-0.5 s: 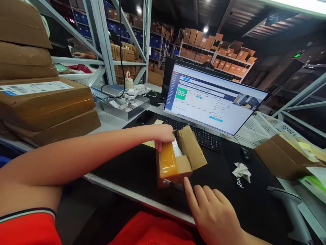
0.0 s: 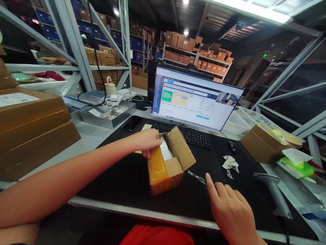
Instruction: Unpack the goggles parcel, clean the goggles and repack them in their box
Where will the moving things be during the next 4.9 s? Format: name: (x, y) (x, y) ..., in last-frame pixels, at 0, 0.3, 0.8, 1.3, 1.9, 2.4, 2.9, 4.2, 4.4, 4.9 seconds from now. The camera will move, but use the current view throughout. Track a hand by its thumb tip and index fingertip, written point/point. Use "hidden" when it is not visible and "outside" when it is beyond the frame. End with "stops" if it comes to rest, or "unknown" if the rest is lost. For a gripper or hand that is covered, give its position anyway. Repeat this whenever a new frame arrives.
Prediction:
brown cardboard parcel with yellow tape: (167, 163) (164, 163) (169, 161) (162, 161) (163, 165) (164, 165) (161, 167) (164, 170) (173, 173) (179, 184)
slim black utility knife: (198, 178) (217, 160) (204, 143) (214, 151) stops
printed goggles box sleeve: (166, 150) (163, 149) (165, 149) (164, 161) (164, 161) (164, 161) (164, 161) (158, 152) (164, 151) (177, 159)
left hand: (158, 145)/(156, 145) (155, 140)/(156, 135) (158, 138)/(160, 130) (140, 150)/(135, 133) (144, 154)/(152, 154) (160, 176)/(179, 160) (150, 157)/(150, 160) (150, 172)/(154, 163) (152, 183)/(158, 162) (159, 166)/(160, 167)
right hand: (215, 190)/(206, 177) (221, 163)/(220, 158) (206, 142)/(204, 136) (178, 158)/(172, 158) (172, 183)/(171, 160) (184, 175)/(179, 170) (178, 166)/(173, 164) (155, 170)/(163, 135) (163, 172)/(165, 142) (176, 183)/(180, 172)

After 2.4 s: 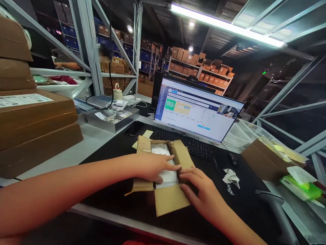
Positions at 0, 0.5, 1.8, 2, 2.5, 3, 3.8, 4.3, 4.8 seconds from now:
brown cardboard parcel with yellow tape: (164, 174) (161, 175) (162, 177) (170, 181) (172, 193) (176, 187) (163, 176) (82, 133) (91, 134)
printed goggles box sleeve: (166, 170) (166, 170) (159, 159) (165, 158) (178, 168) (238, 153) (203, 160) (200, 164) (198, 160)
left hand: (158, 185)/(179, 169) (151, 164)/(150, 167) (150, 180)/(154, 171) (150, 192)/(158, 169) (158, 174)/(159, 176) (152, 201)/(165, 192) (144, 171)/(151, 171) (104, 133)/(97, 131) (158, 156)/(157, 137)
right hand: (184, 186)/(178, 179) (178, 176)/(173, 173) (154, 178)/(165, 142) (162, 181)/(166, 149) (174, 193)/(180, 182) (252, 152)/(256, 148) (209, 172)/(205, 163) (206, 173)/(201, 162) (202, 175)/(205, 150)

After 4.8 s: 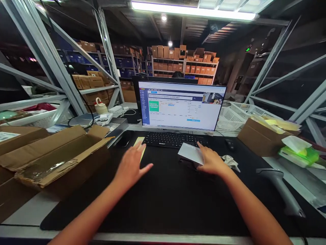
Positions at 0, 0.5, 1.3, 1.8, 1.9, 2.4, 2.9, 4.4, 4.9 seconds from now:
printed goggles box sleeve: (192, 156) (174, 172) (167, 164) (164, 160) (165, 160) (164, 159) (166, 162) (161, 162) (161, 159)
left hand: (149, 163)/(144, 144) (169, 177)/(164, 155) (149, 162)/(156, 148) (145, 159)/(149, 154) (146, 161)/(150, 149) (148, 159)/(149, 147) (153, 157)/(152, 158) (154, 177)/(151, 145) unknown
right hand: (199, 169)/(198, 144) (182, 171)/(184, 150) (185, 177)/(189, 158) (194, 173)/(193, 151) (193, 177)/(193, 150) (190, 174)/(193, 155) (191, 166)/(191, 154) (193, 157)/(178, 163) (191, 162)/(178, 162)

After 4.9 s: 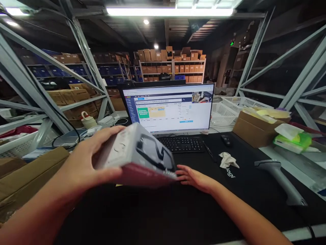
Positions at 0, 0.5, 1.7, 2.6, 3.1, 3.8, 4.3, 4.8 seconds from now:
printed goggles box sleeve: (155, 169) (155, 165) (159, 183) (158, 178) (139, 172) (122, 175) (120, 172) (121, 171)
white inner box tray: hidden hidden hidden (190, 168) (183, 163) (178, 169) (180, 162) (178, 189)
right hand: (187, 167)/(175, 168) (178, 193)/(189, 156) (188, 195)/(179, 162) (197, 177)/(187, 156) (200, 167)/(191, 151) (194, 173)/(197, 167) (194, 168)/(192, 149) (198, 200)/(190, 214)

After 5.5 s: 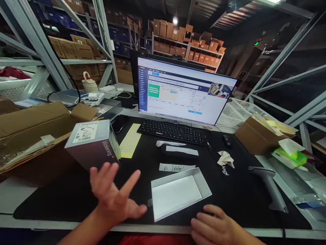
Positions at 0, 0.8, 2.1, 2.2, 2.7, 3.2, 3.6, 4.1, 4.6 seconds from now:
white inner box tray: (180, 193) (179, 201) (165, 199) (165, 199) (175, 189) (173, 184) (172, 172) (159, 143) (159, 141)
white printed paper tag: (176, 167) (167, 167) (173, 169) (173, 169) (174, 175) (170, 174) (170, 174) hidden hidden
black goggles case: (179, 155) (179, 155) (179, 155) (179, 155) (179, 155) (172, 149) (205, 127) (216, 142) (187, 154)
left hand: (150, 205)/(140, 174) (157, 225)/(158, 217) (132, 222)/(134, 216) (132, 221)/(134, 216) (147, 206)/(149, 199) (146, 206)/(144, 200) (149, 187)/(146, 185) (148, 153)/(141, 156) (170, 168)/(165, 146)
right hand: (200, 232)/(193, 234) (169, 172)/(176, 174) (188, 177)/(186, 170) (189, 176)/(188, 172) (196, 180)/(194, 175) (188, 157)/(179, 137) (204, 143)/(211, 130) (211, 152)/(207, 152) (189, 164)/(183, 158)

